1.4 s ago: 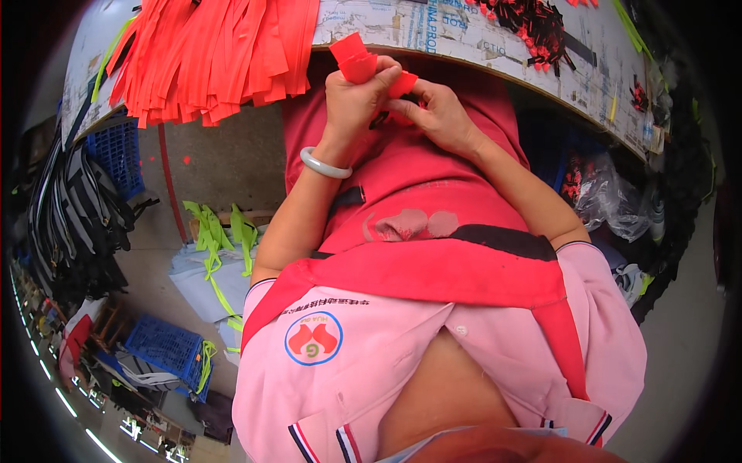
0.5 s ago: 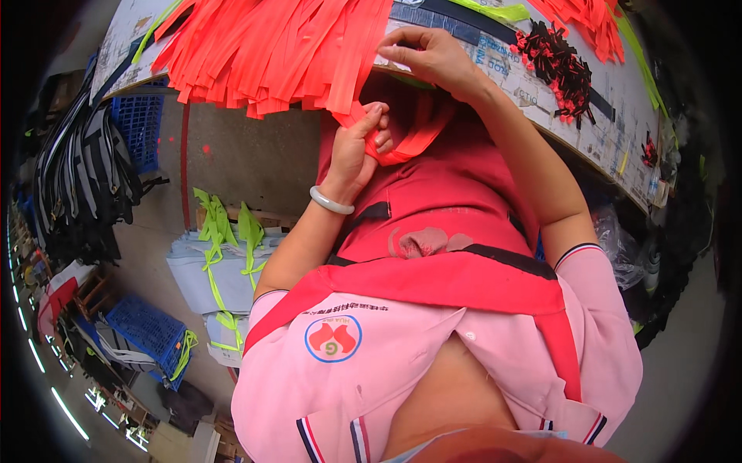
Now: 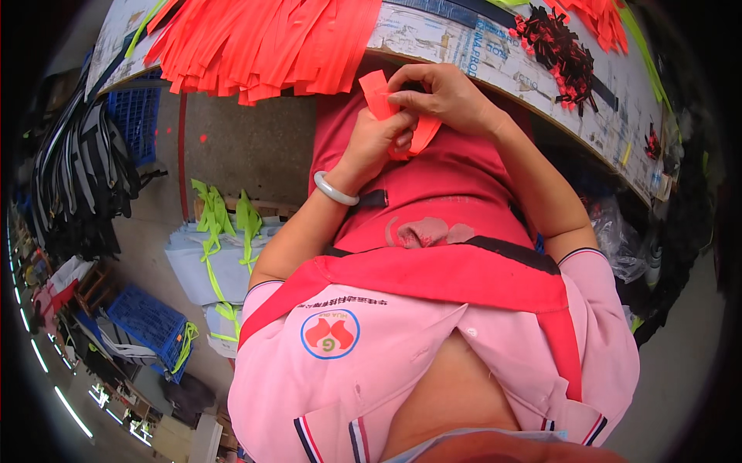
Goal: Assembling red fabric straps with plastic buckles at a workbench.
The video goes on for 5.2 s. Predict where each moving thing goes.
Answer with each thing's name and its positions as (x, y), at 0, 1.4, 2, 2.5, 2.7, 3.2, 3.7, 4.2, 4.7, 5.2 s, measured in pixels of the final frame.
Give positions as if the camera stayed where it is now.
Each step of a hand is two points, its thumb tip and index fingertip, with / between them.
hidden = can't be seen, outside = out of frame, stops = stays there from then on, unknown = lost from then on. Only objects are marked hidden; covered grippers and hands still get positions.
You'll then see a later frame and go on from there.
red fabric zipper strap: (392, 113) (400, 95) (410, 116) (412, 126) (403, 123) (404, 118) (404, 118) (406, 122) (401, 120) (391, 119)
red slider with black pull tab: hidden hidden hidden (443, 110) (433, 107) (428, 94) (427, 103) (420, 103) (413, 100) (411, 119)
handful of black-tabbed sliders: hidden hidden (463, 132) (491, 100) (472, 98) (470, 124) (465, 109) (463, 110) (459, 110) (479, 114)
left hand: (414, 111)/(410, 111) (420, 94)/(421, 89) (427, 110)/(428, 110) (436, 126)/(436, 118) (426, 117)/(423, 113) (419, 107)/(426, 100) (417, 105)/(423, 104) (418, 113)/(425, 108) (413, 106)/(417, 107) (404, 101)/(409, 92)
right hand: (395, 99)/(393, 94) (433, 93)/(434, 87) (431, 81)/(426, 91) (482, 44)/(470, 47) (439, 91)/(436, 87) (440, 96)/(434, 91) (434, 109)/(431, 102) (432, 106)/(426, 103) (428, 106)/(420, 102) (448, 103)/(445, 92)

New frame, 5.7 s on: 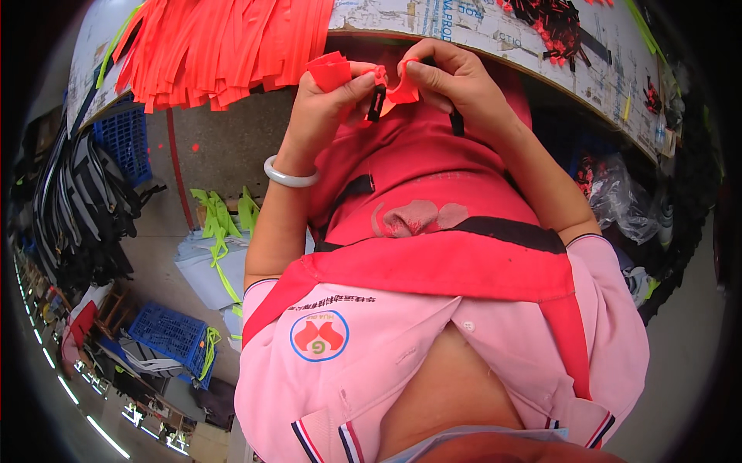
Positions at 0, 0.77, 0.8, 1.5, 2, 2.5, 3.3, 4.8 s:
red fabric zipper strap: (362, 83) (360, 86) (360, 86) (361, 85) (359, 88) (359, 78) (364, 86) (377, 84)
red slider with black pull tab: (377, 97) (378, 100) (382, 100) (383, 96) (379, 93) (388, 85) (394, 97) (403, 104)
handful of black-tabbed sliders: (450, 104) (439, 84) (437, 82) stops
left hand: (370, 75)/(378, 72) (371, 78)/(382, 74) (371, 78)/(382, 74) (370, 74)/(381, 72) (368, 70)/(379, 69) (370, 70)/(379, 65) (385, 86)/(394, 75) (401, 88)/(406, 84)
right hand: (411, 68)/(402, 73) (398, 78)/(399, 81) (397, 78)/(398, 81) (392, 71)/(394, 74) (394, 72)/(394, 75) (391, 65)/(386, 64) (391, 89)/(391, 73) (405, 88)/(405, 77)

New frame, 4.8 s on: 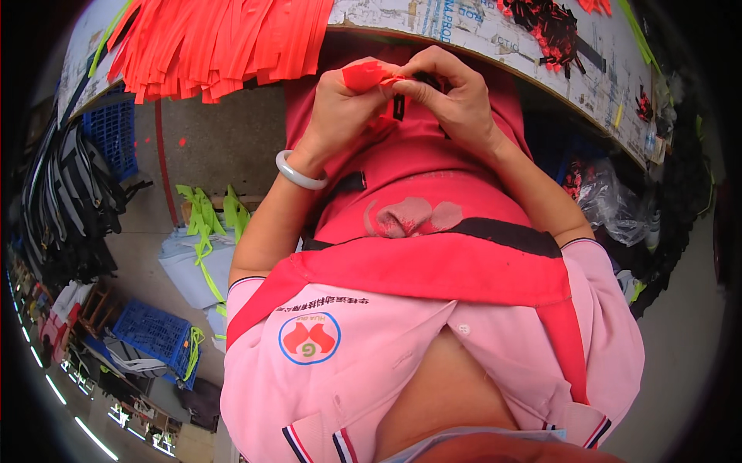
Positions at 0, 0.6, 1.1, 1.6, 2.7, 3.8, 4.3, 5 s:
red fabric zipper strap: (373, 81) (376, 84) (374, 80) (370, 85) (364, 94) (367, 94) (370, 96) (387, 79)
red slider with black pull tab: (399, 102) (403, 107) (402, 102) (393, 97) (390, 104) (401, 110) (401, 108) (420, 78)
handful of black-tabbed sliders: (429, 81) (431, 87) (431, 84) (438, 89) (438, 101) (427, 91) (428, 91) (456, 95)
left hand: (397, 85)/(402, 82) (397, 92)/(405, 88) (395, 88)/(399, 88) (386, 83)/(395, 78) (379, 85)/(388, 83) (395, 98)/(400, 91) (392, 97)/(397, 87) (412, 63)/(416, 62)
right hand: (402, 86)/(403, 74) (402, 93)/(404, 80) (406, 87)/(404, 77) (407, 84)/(407, 83) (403, 92)/(402, 91) (398, 101)/(396, 86) (398, 100)/(396, 87) (428, 63)/(424, 67)

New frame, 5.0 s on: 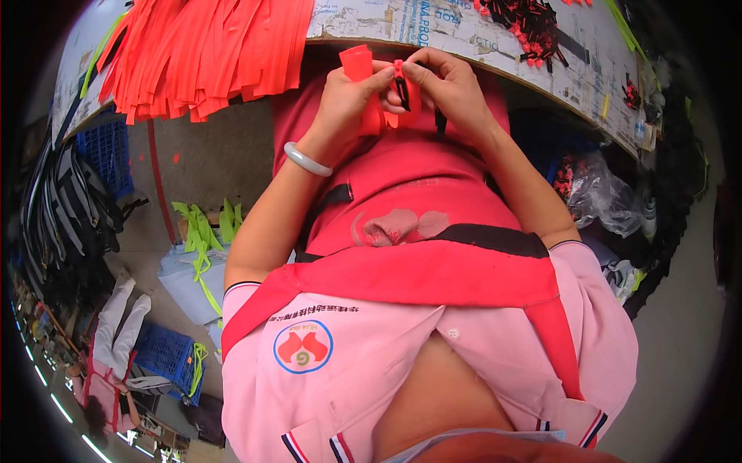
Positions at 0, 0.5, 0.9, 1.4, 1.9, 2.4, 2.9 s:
red fabric zipper strap: (369, 88) (399, 90) (400, 89) (390, 90) (392, 89) (404, 90) (382, 77)
red slider with black pull tab: (401, 84) (416, 67) (416, 67) (415, 85) (420, 83) (413, 59) (421, 75)
handful of black-tabbed sliders: (438, 100) (445, 101) (451, 102) (458, 103) (454, 100) (457, 94) (459, 87)
left hand: (393, 71)/(397, 69) (404, 57)/(414, 59) (403, 55)/(414, 57) (402, 64)/(407, 60) (405, 66)/(413, 66) (407, 54)/(417, 53) (406, 74)/(412, 67)
right hand: (409, 69)/(405, 74) (419, 47)/(416, 53) (412, 41)/(412, 49) (422, 61)/(419, 61) (422, 57)/(421, 57) (412, 40)/(418, 42) (428, 85)/(423, 76)

